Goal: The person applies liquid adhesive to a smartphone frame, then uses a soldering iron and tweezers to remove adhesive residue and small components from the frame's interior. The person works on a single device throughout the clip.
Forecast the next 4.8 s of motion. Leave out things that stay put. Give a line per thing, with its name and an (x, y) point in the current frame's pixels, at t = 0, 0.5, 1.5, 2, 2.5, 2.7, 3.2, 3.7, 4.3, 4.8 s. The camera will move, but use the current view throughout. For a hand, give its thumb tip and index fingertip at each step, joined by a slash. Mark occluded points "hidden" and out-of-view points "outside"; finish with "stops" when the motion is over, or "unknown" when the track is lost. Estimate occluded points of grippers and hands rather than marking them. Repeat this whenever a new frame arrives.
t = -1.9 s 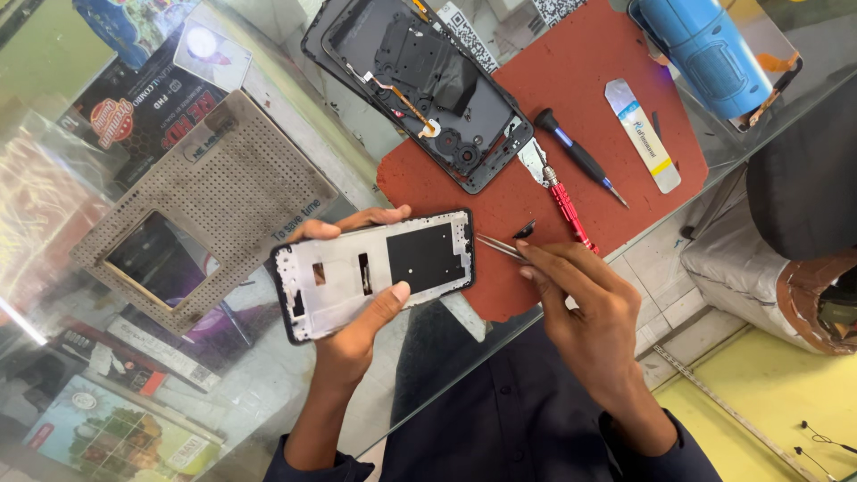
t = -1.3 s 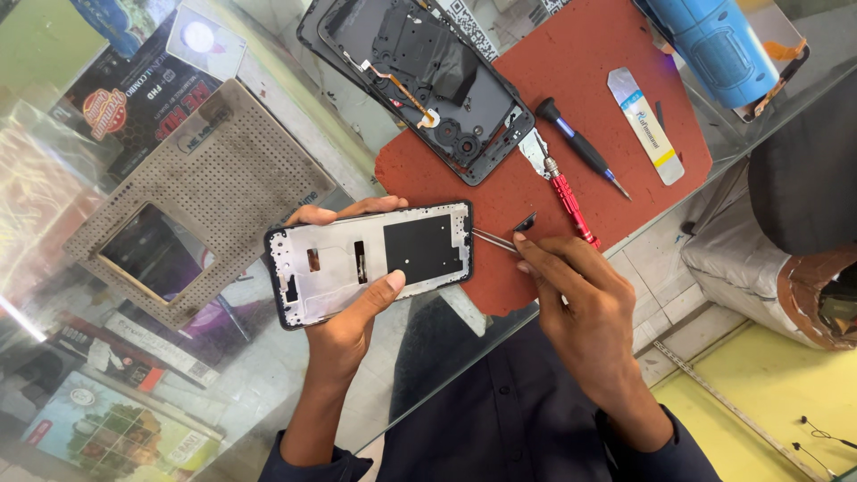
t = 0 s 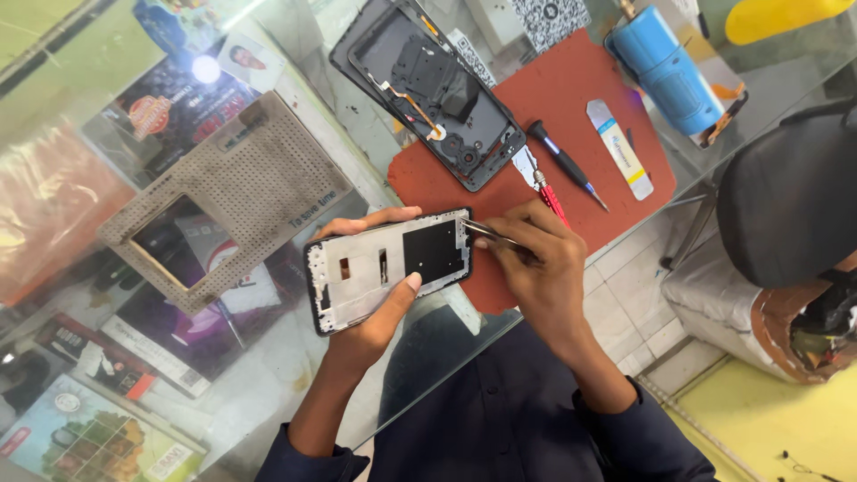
smartphone frame with silver plate: (388, 269) (397, 255) (397, 238) (397, 233) (398, 233) (398, 232) (396, 233) (397, 236) (396, 236) (261, 258)
metal tweezers: (501, 240) (477, 219) (485, 210) (482, 214) (500, 234) (510, 245) (547, 229) (496, 212) (505, 241) (475, 306)
left hand: (416, 278)/(365, 227) (418, 267)/(379, 213) (416, 255)/(375, 197) (415, 253)/(372, 191) (417, 252)/(373, 190) (416, 253)/(372, 194) (414, 253)/(372, 194) (416, 253)/(373, 195) (416, 253)/(372, 196) (226, 273)/(198, 191)
right hand: (486, 240)/(485, 223) (489, 223)/(475, 209) (485, 210)/(474, 201) (495, 209)/(473, 202) (515, 236)/(494, 227) (531, 252)/(504, 237) (524, 232)/(517, 232) (486, 214)/(472, 203) (507, 244)/(496, 237) (446, 319)/(423, 312)

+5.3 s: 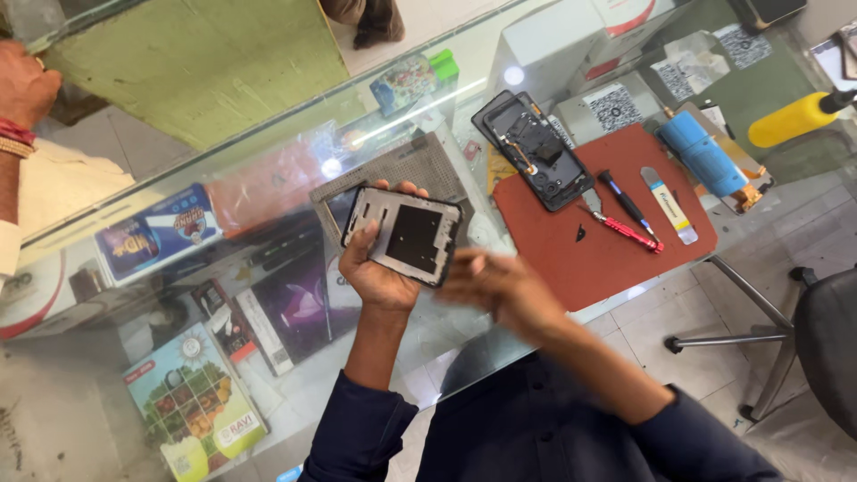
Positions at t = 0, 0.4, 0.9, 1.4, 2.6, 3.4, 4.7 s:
smartphone frame with silver plate: (402, 233) (418, 233) (347, 217) (413, 232) (502, 279) stops
metal tweezers: (493, 288) (563, 221) (496, 246) (591, 218) (604, 305) (609, 310) (604, 321)
left hand: (374, 227)/(383, 185) (394, 231)/(392, 183) (322, 216)/(320, 173) (400, 230)/(389, 183) (531, 312)/(478, 225) (535, 310)/(505, 246) (528, 294)/(495, 249)
right hand: (472, 261)/(445, 257) (570, 192)/(523, 170) (490, 188)/(462, 180) (585, 193)/(556, 193) (584, 289)/(580, 279) (585, 297)/(583, 284) (580, 303)/(581, 290)

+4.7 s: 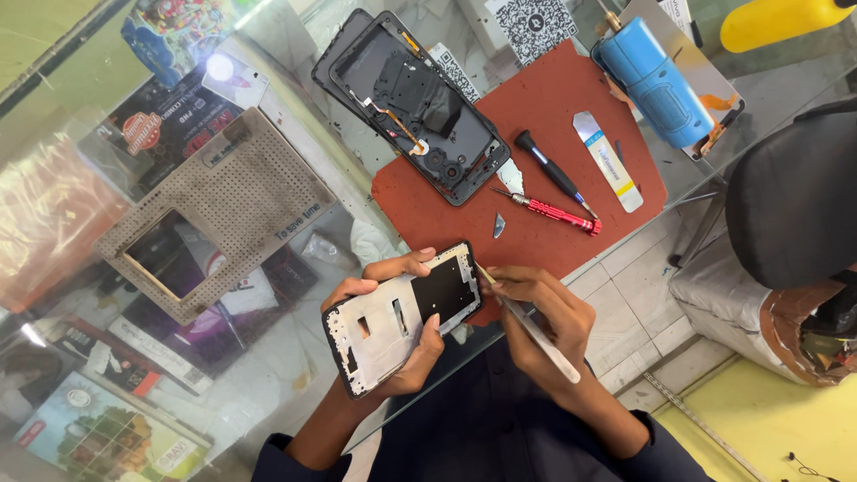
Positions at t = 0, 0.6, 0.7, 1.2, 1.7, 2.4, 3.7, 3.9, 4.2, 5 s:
smartphone frame with silver plate: (402, 317) (400, 317) (402, 317) (402, 318) (404, 315) (413, 330) (397, 234) (398, 233) (398, 234) (401, 249)
metal tweezers: (528, 323) (535, 308) (536, 305) (527, 314) (519, 309) (529, 313) (538, 312) (531, 305) (538, 301) (543, 305)
left hand: (435, 313)/(379, 282) (435, 313)/(378, 281) (435, 314)/(378, 282) (437, 313)/(381, 282) (435, 314)/(384, 283) (430, 323)/(393, 281) (376, 190)/(354, 158) (376, 191)/(356, 158) (377, 191)/(357, 158) (382, 215)/(355, 177)
right hand: (502, 297)/(500, 287) (503, 290)/(513, 285) (505, 290)/(515, 285) (498, 284)/(512, 290) (488, 273)/(498, 280) (493, 284)/(502, 288) (489, 276)/(501, 281) (489, 274)/(500, 279) (491, 276)/(507, 284) (500, 283)/(508, 287)

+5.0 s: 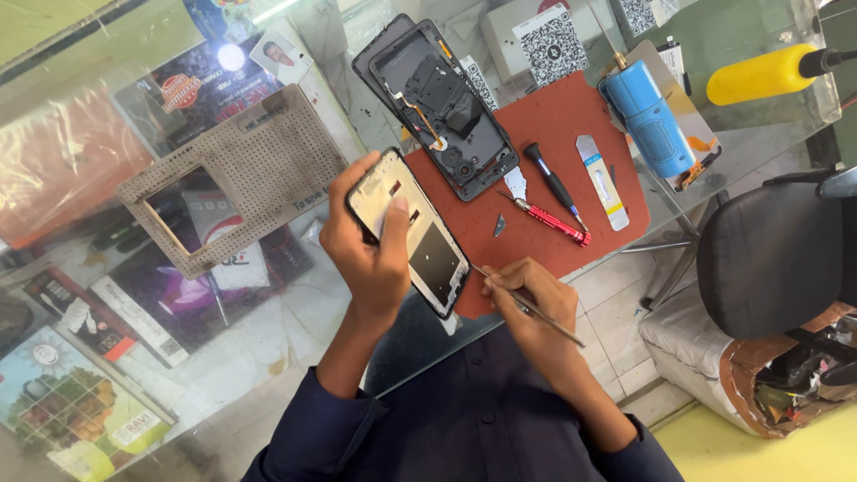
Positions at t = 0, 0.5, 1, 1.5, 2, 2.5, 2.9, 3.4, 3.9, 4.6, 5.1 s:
metal tweezers: (529, 307) (508, 293) (508, 298) (488, 257) (511, 269) (503, 271) (473, 260) (513, 255) (516, 264) (496, 267) (485, 246)
left hand: (395, 199)/(376, 160) (392, 180)/(379, 147) stops
right hand: (491, 282)/(499, 287) (474, 267)/(481, 272) (462, 249)/(472, 254) (454, 231)/(462, 235) (475, 242)/(482, 247) (466, 241)/(474, 247) (443, 227)/(451, 228) (477, 237)/(484, 230) (479, 245)/(486, 238) (461, 240)/(476, 246) (450, 223)/(463, 230)

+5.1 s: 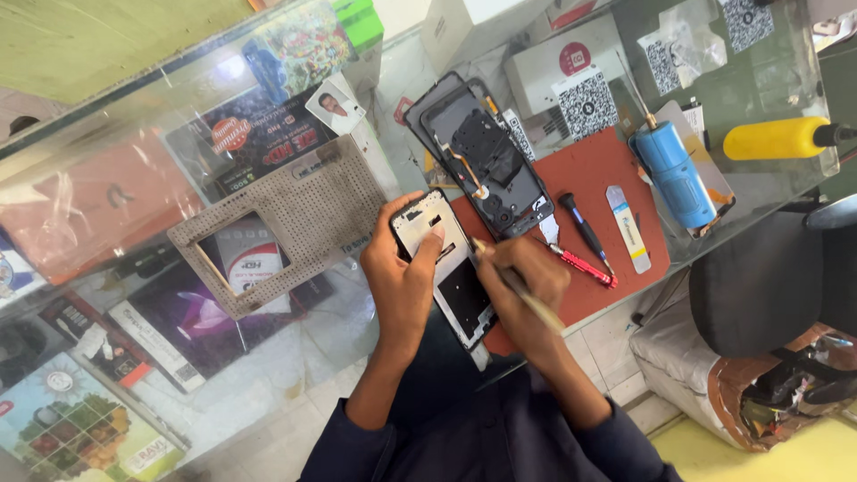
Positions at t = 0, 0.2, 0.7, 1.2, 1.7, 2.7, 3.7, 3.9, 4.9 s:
metal tweezers: (520, 288) (540, 298) (532, 292) (530, 283) (529, 281) (527, 281) (514, 279) (509, 271) (517, 277)
right hand: (485, 264)/(497, 271) (500, 268)/(508, 275) (495, 265)/(503, 273) (493, 256)/(500, 262) (493, 256)/(501, 262) (487, 254)/(497, 265) (473, 245)/(490, 254) stops

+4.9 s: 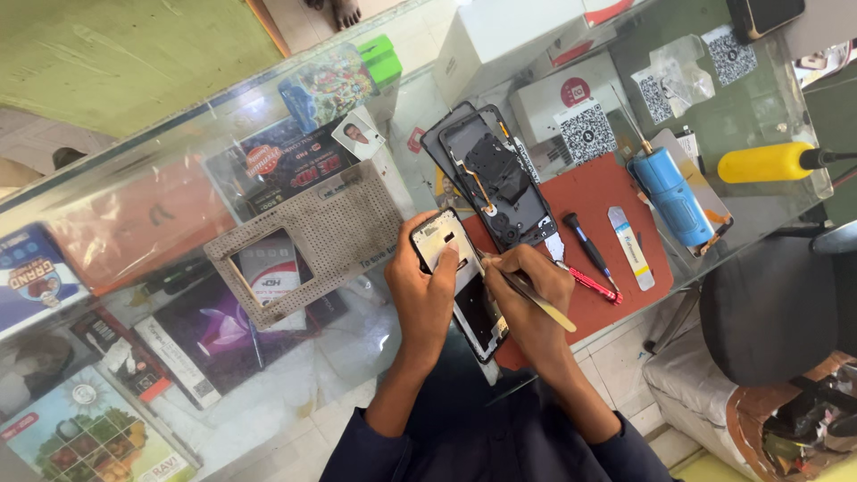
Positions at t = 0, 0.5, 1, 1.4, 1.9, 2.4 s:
metal tweezers: (528, 292) (511, 260) (505, 244) (507, 244) (508, 266) hidden
right hand: (483, 257)/(496, 268) (471, 231)/(485, 242) (464, 216)/(480, 226) (459, 216)/(475, 228) (456, 232)/(476, 244) (496, 333)/(513, 345)

